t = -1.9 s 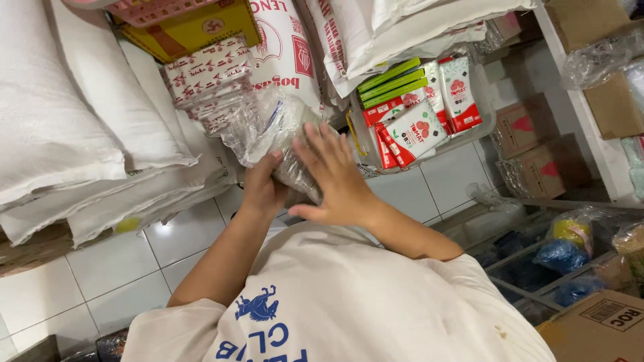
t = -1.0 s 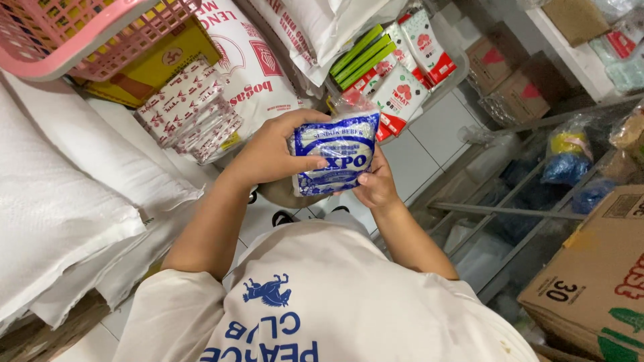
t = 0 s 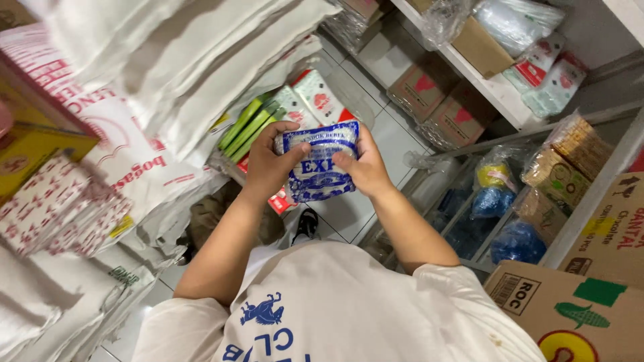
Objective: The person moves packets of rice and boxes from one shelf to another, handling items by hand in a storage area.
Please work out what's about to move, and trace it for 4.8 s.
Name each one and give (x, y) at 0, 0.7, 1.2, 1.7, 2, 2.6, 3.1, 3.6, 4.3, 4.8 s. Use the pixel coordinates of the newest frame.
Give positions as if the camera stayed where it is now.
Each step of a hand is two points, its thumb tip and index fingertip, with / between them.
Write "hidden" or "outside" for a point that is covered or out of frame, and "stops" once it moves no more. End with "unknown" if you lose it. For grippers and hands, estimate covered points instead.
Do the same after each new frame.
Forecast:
blue and white EXPO plastic packet: (321, 162) (357, 122) (403, 85) (534, 30) outside outside outside outside outside hidden
left hand: (306, 149)/(298, 130) (359, 94)/(360, 86) (424, 42)/(424, 41) outside outside outside outside outside outside (393, 29)/(398, 49)
right hand: (337, 154)/(340, 125) (396, 97)/(392, 86) (445, 80)/(453, 44) outside outside outside outside outside outside outside

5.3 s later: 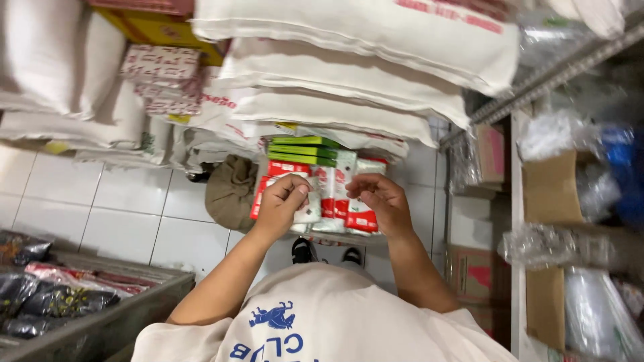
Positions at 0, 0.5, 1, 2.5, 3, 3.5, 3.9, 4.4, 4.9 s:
blue and white EXPO plastic packet: hidden hidden hidden hidden hidden outside outside outside (83, 110)
left hand: (305, 190)/(309, 193) (263, 178)/(269, 180) (191, 156)/(200, 157) outside unknown
right hand: (364, 195)/(357, 181) (323, 153)/(313, 146) (261, 149)/(250, 144) (84, 53)/(79, 51) outside outside outside outside (73, 116)/(112, 62)

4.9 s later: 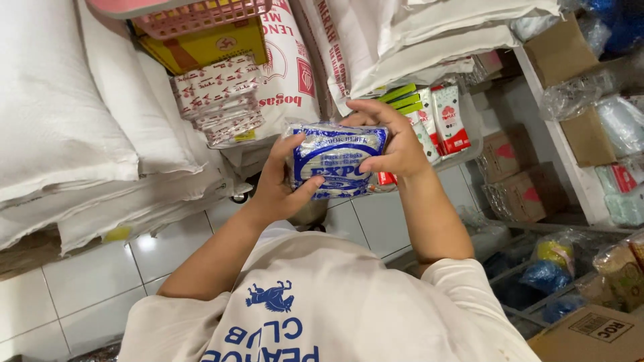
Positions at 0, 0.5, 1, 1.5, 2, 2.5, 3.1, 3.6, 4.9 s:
blue and white EXPO plastic packet: (338, 161) (321, 182) (321, 160) (372, 138) (442, 137) (451, 128) (478, 119) (551, 110) outside
left hand: (319, 182)/(300, 138) (310, 203)/(307, 164) (302, 158)/(303, 146) (358, 126)/(359, 119) (419, 122)/(417, 122) (439, 97)/(449, 92) (471, 117)/(456, 86) (548, 104)/(541, 88) outside
right hand: (360, 167)/(349, 104) (332, 194)/(361, 136) (272, 206)/(285, 161) (368, 159)/(397, 111) (456, 157)/(463, 121) (445, 163)/(459, 120) (505, 129)/(485, 114) (572, 121)/(557, 100) outside

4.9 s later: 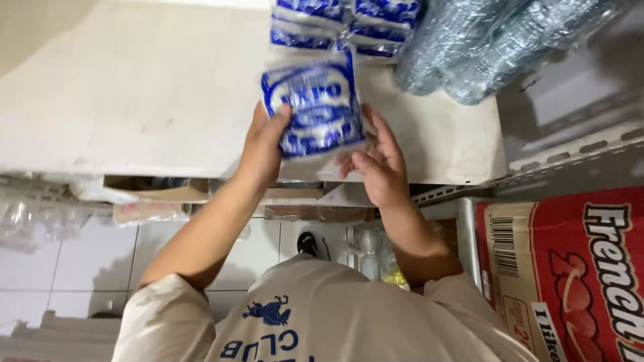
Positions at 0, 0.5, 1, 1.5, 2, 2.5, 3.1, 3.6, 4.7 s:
blue and white EXPO plastic packet: (313, 105) outside outside hidden hidden hidden hidden hidden hidden
left hand: (284, 105)/(287, 87) outside outside (198, 132)/(213, 143) outside outside outside outside outside
right hand: (355, 154)/(365, 106) (337, 52)/outside (330, 45)/outside (303, 99)/(293, 74) (206, 226)/(199, 231) outside outside outside outside

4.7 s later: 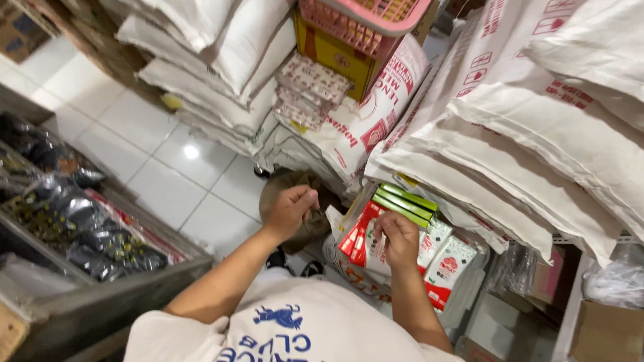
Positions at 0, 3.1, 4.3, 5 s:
left hand: (314, 195)/(316, 209) outside outside outside

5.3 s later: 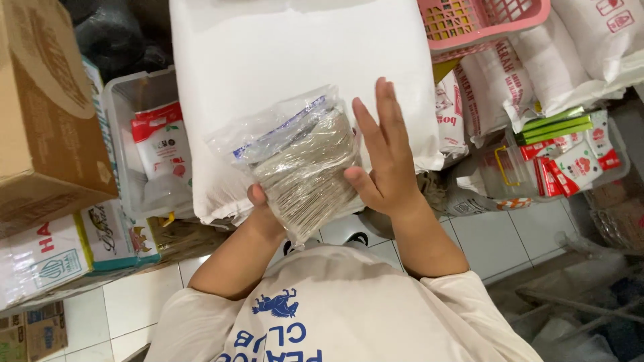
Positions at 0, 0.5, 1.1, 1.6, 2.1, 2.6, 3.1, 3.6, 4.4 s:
blue and white EXPO plastic packet: (297, 166) (431, 168) (543, 223) (568, 199) (584, 185) (632, 156) outside outside outside
left hand: (254, 188)/(321, 133) (432, 208)/(428, 148) (540, 228)/(544, 190) (563, 198)/(572, 169) (588, 178)/(586, 159) (629, 145)/(615, 140) outside/(633, 115) outside outside
right hand: (343, 176)/(353, 103) (443, 242)/(469, 173) (557, 249)/(560, 215) (575, 215)/(593, 193) (594, 197)/(594, 187) outside outside outside outside

